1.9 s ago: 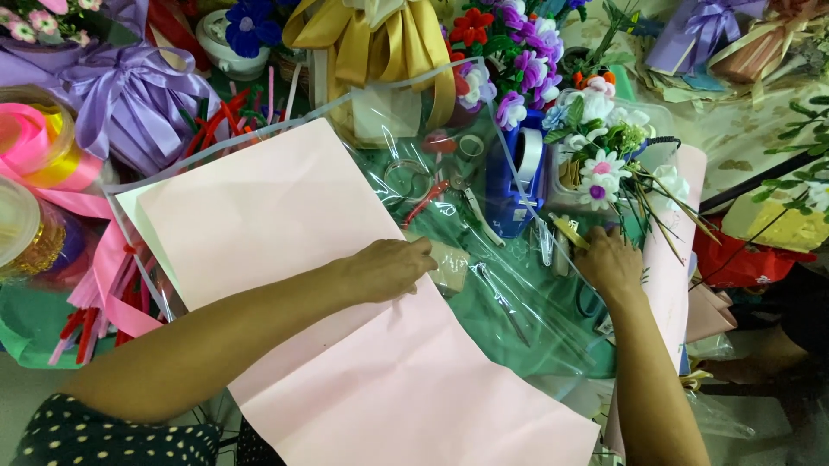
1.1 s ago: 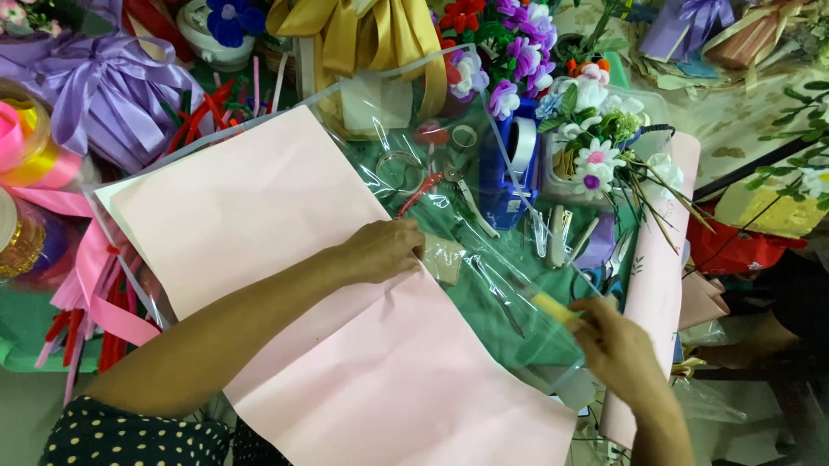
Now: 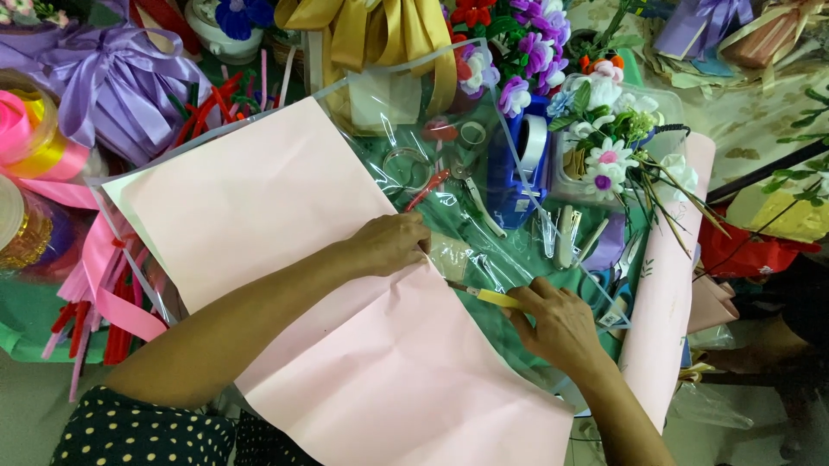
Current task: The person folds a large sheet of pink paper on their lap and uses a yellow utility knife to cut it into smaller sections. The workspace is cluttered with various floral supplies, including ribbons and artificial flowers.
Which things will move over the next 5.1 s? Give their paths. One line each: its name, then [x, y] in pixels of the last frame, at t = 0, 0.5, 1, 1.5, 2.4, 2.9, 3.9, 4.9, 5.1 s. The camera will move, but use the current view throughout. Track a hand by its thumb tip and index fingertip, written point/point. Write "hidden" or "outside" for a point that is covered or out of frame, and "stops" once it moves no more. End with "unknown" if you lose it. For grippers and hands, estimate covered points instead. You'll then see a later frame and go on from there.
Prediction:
large pink paper sheet: [332, 293] [331, 292] [332, 292] [334, 292] [339, 297] [341, 297] [341, 298] [328, 292] [315, 284]
yellow utility knife: [496, 298] [492, 296] [493, 295] [493, 296] [488, 296] [486, 299] [483, 295] [477, 287] [480, 286]
right hand: [508, 307]/[509, 301] [504, 306]/[508, 298] [506, 303]/[508, 296] [505, 303]/[507, 294] [498, 304]/[500, 293] [495, 310]/[498, 295] [493, 304]/[494, 294] [487, 298]/[489, 287] [489, 298]/[490, 288]

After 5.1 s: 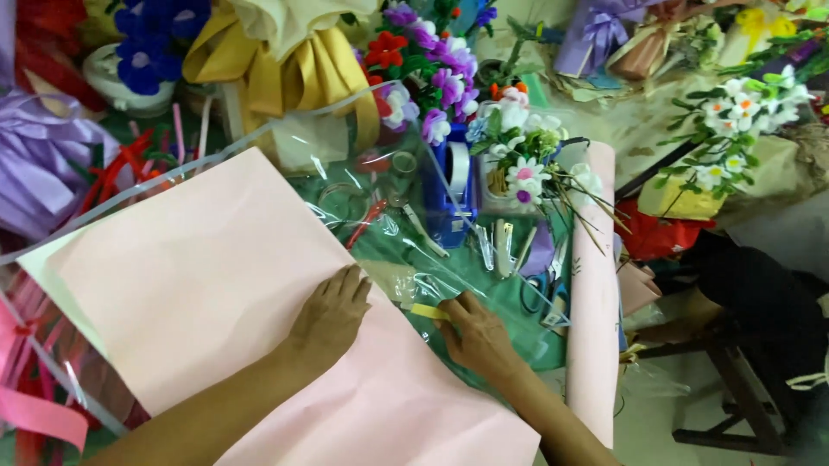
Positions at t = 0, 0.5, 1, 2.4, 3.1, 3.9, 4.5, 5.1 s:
large pink paper sheet: [259, 339] [256, 315] [254, 301] [255, 327] [265, 327] [278, 337] [280, 342] [312, 369]
yellow utility knife: [429, 312] [427, 312] [424, 310] [406, 289] [391, 273] [468, 339] [489, 351] [531, 364]
clear cellophane sheet with gray border: [293, 264] [293, 264] [293, 264] [293, 264] [293, 264] [293, 264] [321, 269] [321, 271]
left hand: [369, 305]/[366, 284] [383, 295]/[365, 284] [385, 288]/[367, 274] [367, 294]/[359, 285] [364, 298]/[360, 287] [207, 200]/[170, 171] [197, 210]/[177, 201] [243, 245]/[225, 237]
right hand: [439, 322]/[439, 312] [440, 321]/[439, 311] [436, 322]/[434, 304] [418, 298]/[416, 286] [408, 283]/[401, 270] [448, 357]/[437, 366] [472, 378]/[461, 389] [501, 396]/[513, 422]

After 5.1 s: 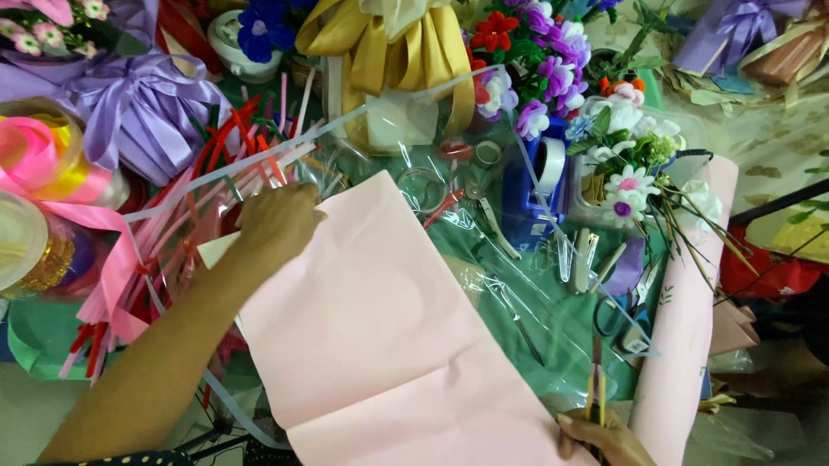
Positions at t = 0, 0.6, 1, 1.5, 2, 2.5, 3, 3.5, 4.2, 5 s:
large pink paper sheet: [373, 347] [388, 353] [392, 351] [389, 350] [389, 350] [389, 352] [389, 352] [389, 351] stops
yellow utility knife: [597, 391] [609, 439] [571, 393] [544, 383] [535, 378] [530, 342] [524, 335] [523, 337] [511, 337] [508, 336]
left hand: [326, 217]/[312, 206] [430, 315]/[446, 279] [447, 316]/[445, 280] [453, 317]/[456, 276] [459, 327]/[446, 283] [455, 327]/[453, 282] [453, 329]/[455, 280] [453, 329]/[452, 282] [452, 326]/[454, 280] [446, 319]/[458, 277]
right hand: [557, 416]/[566, 446] [562, 448]/outside [541, 405]/[529, 380] [518, 398]/[502, 358] [518, 387]/[502, 359] [541, 354]/[544, 340] [537, 346]/[537, 334] [535, 348]/[537, 335] [521, 351]/[525, 336] [517, 352]/[522, 337]

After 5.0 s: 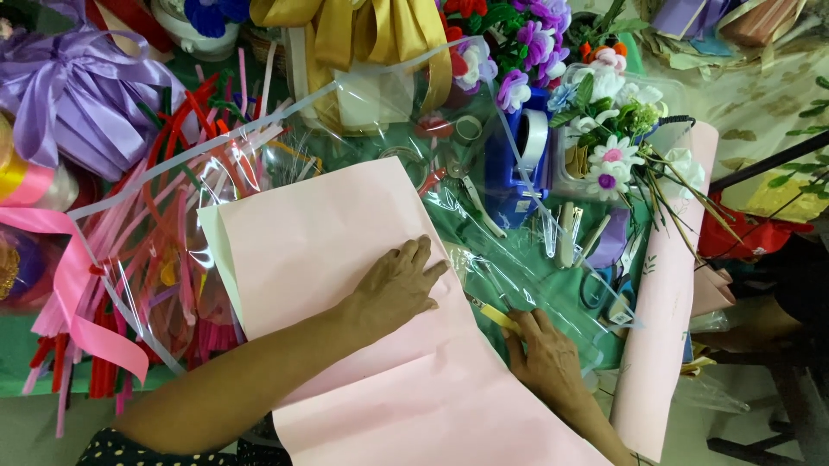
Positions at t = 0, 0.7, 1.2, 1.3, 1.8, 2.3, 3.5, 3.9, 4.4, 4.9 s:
large pink paper sheet: [383, 339] [385, 339] [386, 339] [385, 339] [386, 337] [386, 338] [384, 362] [381, 367] [386, 343] [384, 356]
yellow utility knife: [497, 317] [493, 312] [482, 287] [478, 281] [468, 261] [470, 261] [471, 301] [459, 302] [457, 265] [465, 299]
left hand: [434, 304]/[444, 260] [433, 294]/[443, 260] [432, 297]/[441, 262] [432, 296]/[442, 264] [430, 298]/[440, 267] [413, 206]/[403, 167] [388, 231]/[368, 206] [381, 258]/[353, 239] [375, 212]/[350, 199] [375, 226]/[355, 216]
right hand: [506, 333]/[511, 317] [505, 328]/[507, 311] [495, 302]/[496, 290] [490, 298]/[492, 284] [478, 274]/[481, 263] [478, 276]/[483, 264] [477, 317]/[481, 304] [467, 320]/[467, 312] [459, 281]/[461, 269] [466, 312]/[465, 309]

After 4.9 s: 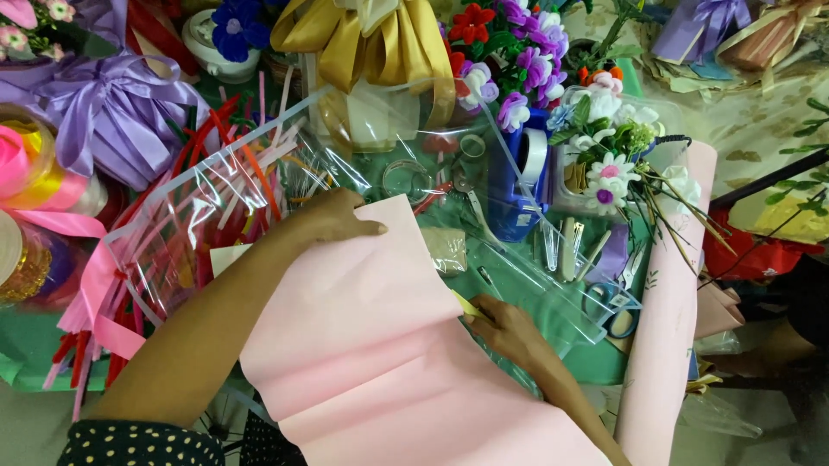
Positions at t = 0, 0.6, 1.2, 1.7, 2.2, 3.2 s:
large pink paper sheet: [386, 360] [370, 351] [366, 348] [378, 339] [379, 339] [375, 357]
yellow utility knife: [466, 307] [531, 306] [482, 291] [481, 300] [484, 301] [477, 322]
clear cellophane sheet with gray border: [365, 236] [377, 255] stops
left hand: [380, 234]/[362, 225] [374, 208]/[367, 199] [371, 213]/[370, 199] [327, 220]/[301, 210] [309, 231]/[266, 220] [422, 284]/[425, 246]
right hand: [467, 319]/[466, 317] [526, 325]/[527, 318] [464, 302]/[464, 317] [461, 317]/[486, 328] [464, 318]/[489, 329] [456, 341]/[482, 352]

